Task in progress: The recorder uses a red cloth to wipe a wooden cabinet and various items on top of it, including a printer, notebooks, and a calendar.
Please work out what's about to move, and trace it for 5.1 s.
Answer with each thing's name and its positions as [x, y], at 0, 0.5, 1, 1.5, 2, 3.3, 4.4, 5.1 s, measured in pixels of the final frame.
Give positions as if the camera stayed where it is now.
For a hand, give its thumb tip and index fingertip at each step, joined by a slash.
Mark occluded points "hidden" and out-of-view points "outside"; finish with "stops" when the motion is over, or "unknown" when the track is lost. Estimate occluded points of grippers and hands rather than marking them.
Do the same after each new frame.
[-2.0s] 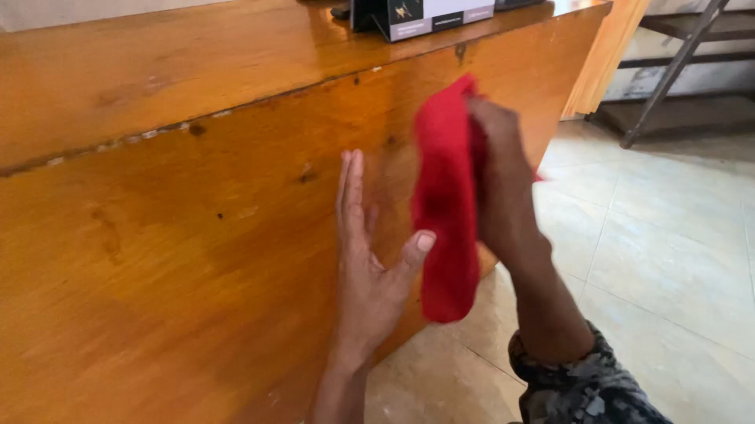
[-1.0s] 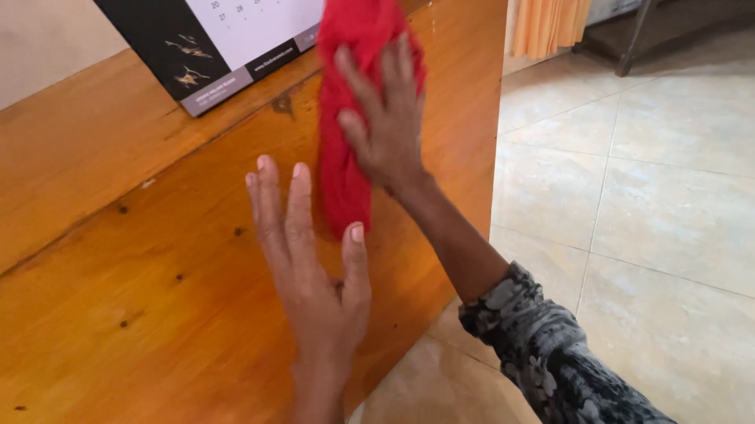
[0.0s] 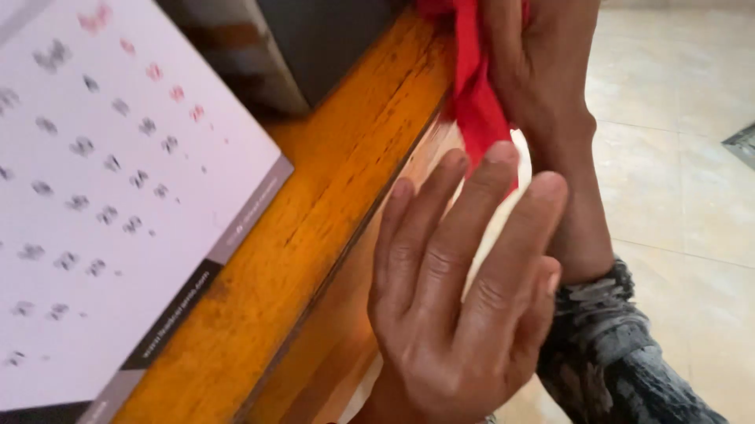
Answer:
red cloth: outside [487, 2] outside hidden hidden hidden hidden hidden
left hand: [550, 251]/[543, 179] [516, 104]/[460, 7] [552, 21]/outside unknown

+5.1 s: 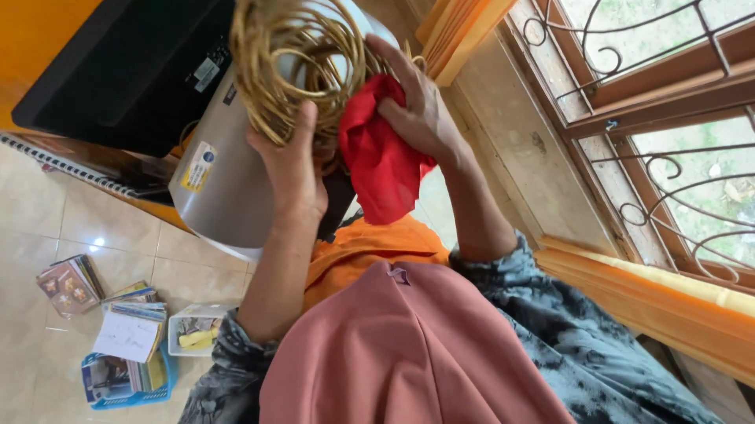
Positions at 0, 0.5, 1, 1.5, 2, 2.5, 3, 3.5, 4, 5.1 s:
red cloth: [381, 153] [355, 210] [357, 240] [379, 258] [379, 246] [348, 245] [204, 220] [254, 136] hidden [406, 152]
coil of gold cable: [301, 65] [255, 70] [260, 69] [299, 80] [329, 133] [327, 128] [328, 139] stops
black printer paper tray flap: [337, 200] [336, 160] [361, 143] [382, 164] [403, 153] [403, 153] [403, 153] [403, 153] [403, 153] [363, 188]
left hand: [318, 109]/[258, 97] [208, 73]/[173, 55] [202, 83]/[163, 58] [257, 119]/[211, 84] [314, 189]/[245, 159] [309, 181]/[263, 143] [221, 224]/[142, 197] [228, 225]/[154, 201] [191, 258]/[133, 229] [357, 256]/[350, 242]
right hand: [389, 102]/[380, 36] [356, 165]/[325, 134] [350, 216]/[331, 198] [384, 235]/[359, 211] [391, 214]/[358, 186] [344, 191]/[327, 160] [172, 213]/[153, 181] [198, 141]/[206, 120] unknown

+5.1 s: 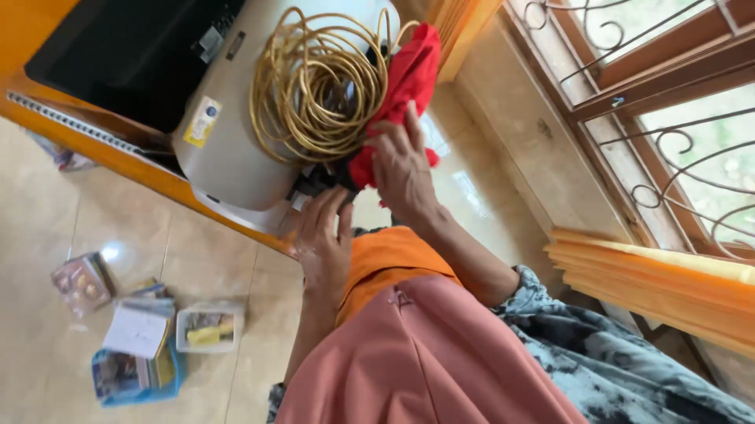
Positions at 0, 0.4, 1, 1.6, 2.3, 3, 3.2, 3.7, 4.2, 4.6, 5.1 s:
red cloth: [401, 100] [459, 73] [401, 133] [393, 140] [305, 294] [251, 241] [196, 206] [238, 256] [93, 211] outside outside
spiral desk calendar: [88, 132] [88, 132] [88, 132] [88, 132] [88, 132] [88, 132] [88, 132] [88, 132] [77, 145] [3, 170] outside
black printer paper tray flap: [360, 147] [381, 140] stops
left hand: [352, 202]/[344, 187] [352, 200]/[352, 190] [362, 204]/[360, 195] [360, 199]/[350, 183] [251, 269]/[194, 251] [185, 249]/[206, 220] [191, 241]/[213, 216] [128, 247]/[147, 222] [35, 173]/[17, 156] outside outside
right hand: [382, 148]/[374, 133] [482, 65]/[477, 48] [382, 122]/[376, 113] [392, 117]/[382, 109] [320, 277]/[298, 272] [277, 259]/[268, 257] [216, 221]/[193, 208] [228, 287]/[219, 282] [70, 167]/[55, 137] outside outside

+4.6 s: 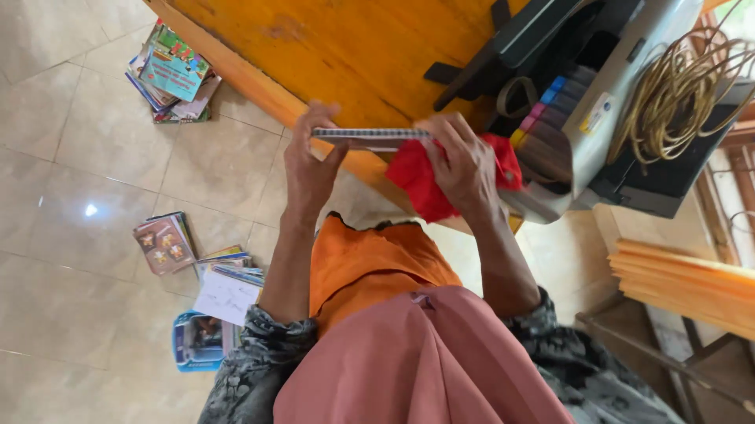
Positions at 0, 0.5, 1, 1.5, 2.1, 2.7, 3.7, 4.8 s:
red cloth: [436, 174] [315, 47] [376, 35] outside [333, 40] outside outside outside
spiral desk calendar: [368, 139] [280, 40] [299, 65] [262, 50] [279, 13] outside [284, 27] [301, 21]
left hand: [350, 142]/[328, 118] [255, 85]/[246, 86] [258, 89]/[259, 79] [211, 30]/[218, 29] outside outside [228, 12]/outside [225, 14]/outside
right hand: [431, 134]/[434, 123] outside [348, 25]/outside outside [320, 28]/[331, 7] outside outside outside

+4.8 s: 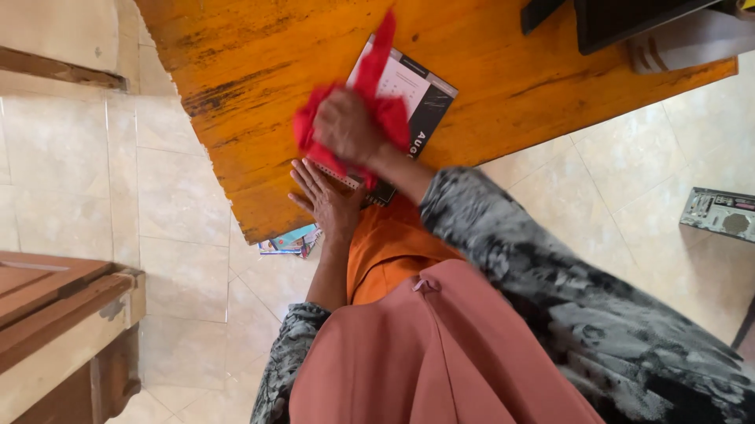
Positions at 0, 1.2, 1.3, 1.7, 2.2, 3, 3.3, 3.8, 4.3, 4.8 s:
red cloth: [354, 118] [448, 90] [421, 121] [445, 74] [424, 114] [376, 157] [397, 94] [480, 120] [601, 93] [614, 51]
spiral desk calendar: [383, 118] [374, 119] [378, 121] [372, 121] [374, 119] [372, 112] [353, 136] [374, 120] [381, 118] [383, 124]
left hand: [364, 186]/[304, 162] [372, 179]/[303, 156] [371, 178]/[303, 156] [377, 181]/[323, 153] [366, 192]/[368, 159] [333, 166]/[301, 151] [351, 175]/[310, 149] [383, 173]/[353, 136] [450, 162]/[442, 121] [525, 150]/[516, 109]
right hand: [317, 131]/[320, 124] [426, 97]/[433, 73] [393, 143]/[395, 125] [418, 90]/[421, 60] [410, 139]/[409, 115] [351, 165]/[339, 144] [374, 97]/[367, 64] [458, 117]/[467, 87] [579, 72]/[604, 47] [574, 29]/[594, 1]

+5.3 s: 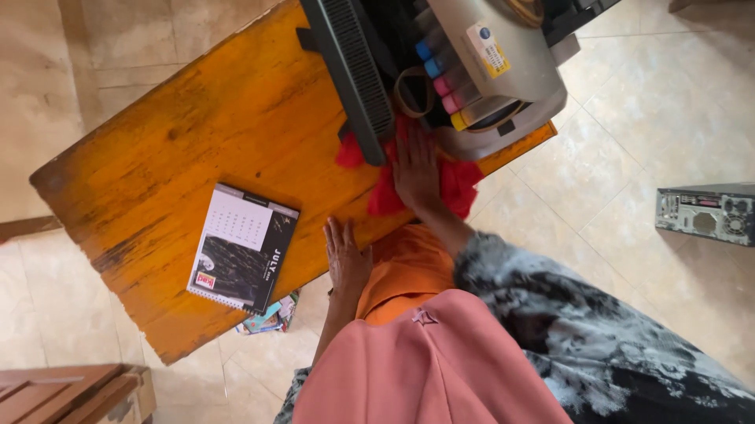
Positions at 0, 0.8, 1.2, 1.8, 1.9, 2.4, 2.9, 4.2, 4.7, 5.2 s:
red cloth: [413, 174] [414, 163] [426, 197] [481, 184] [432, 199] [292, 217] [289, 211] stops
spiral desk calendar: [243, 250] [243, 250] [243, 250] [243, 250] [243, 250] [235, 250] [240, 249] [240, 208] [240, 210] [265, 204]
left hand: [369, 247]/[346, 218] [375, 243]/[360, 205] [377, 242]/[361, 206] [375, 243]/[359, 208] [370, 242]/[356, 209] [255, 267]/[221, 261] [198, 288]/[178, 295] [244, 290]/[218, 271] [247, 285]/[230, 270] [266, 292]/[226, 268]
right hand: [393, 164]/[401, 135] [382, 146]/[392, 120] [436, 198]/[431, 178] [472, 173]/[491, 153] [435, 201]/[446, 182] [295, 200]/[279, 178] [259, 224]/[263, 205] [285, 231]/[285, 236] [275, 271]/[278, 241] [287, 266]/[285, 243]

